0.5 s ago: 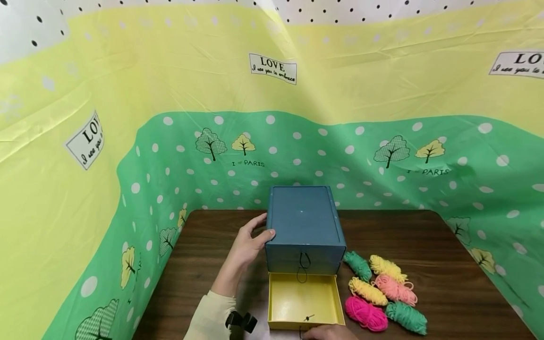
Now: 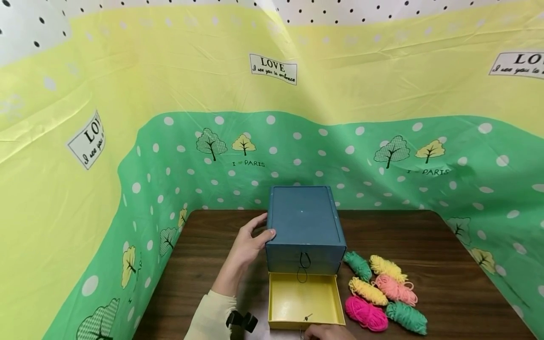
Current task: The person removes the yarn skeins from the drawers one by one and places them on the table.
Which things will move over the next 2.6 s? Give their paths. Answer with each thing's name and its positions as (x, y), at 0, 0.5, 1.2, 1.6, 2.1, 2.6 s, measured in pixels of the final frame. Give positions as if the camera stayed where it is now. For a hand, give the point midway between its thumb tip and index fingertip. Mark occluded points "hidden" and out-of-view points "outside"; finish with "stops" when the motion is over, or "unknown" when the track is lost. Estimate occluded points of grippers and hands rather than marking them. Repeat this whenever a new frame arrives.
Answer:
yellow drawer: (305, 301) (303, 295) (303, 287) (303, 283) (302, 279) (302, 278)
right hand: outside (312, 338) (310, 314) (311, 303) (310, 291) (309, 290)

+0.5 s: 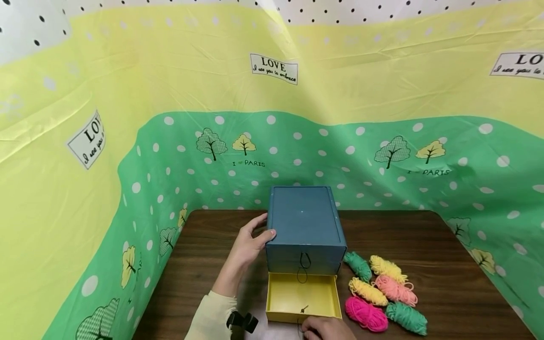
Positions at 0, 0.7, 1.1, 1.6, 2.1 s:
yellow drawer: (303, 296) (303, 287) (303, 283) (302, 279) (302, 279)
right hand: (312, 338) (310, 314) (311, 303) (310, 291) (309, 291)

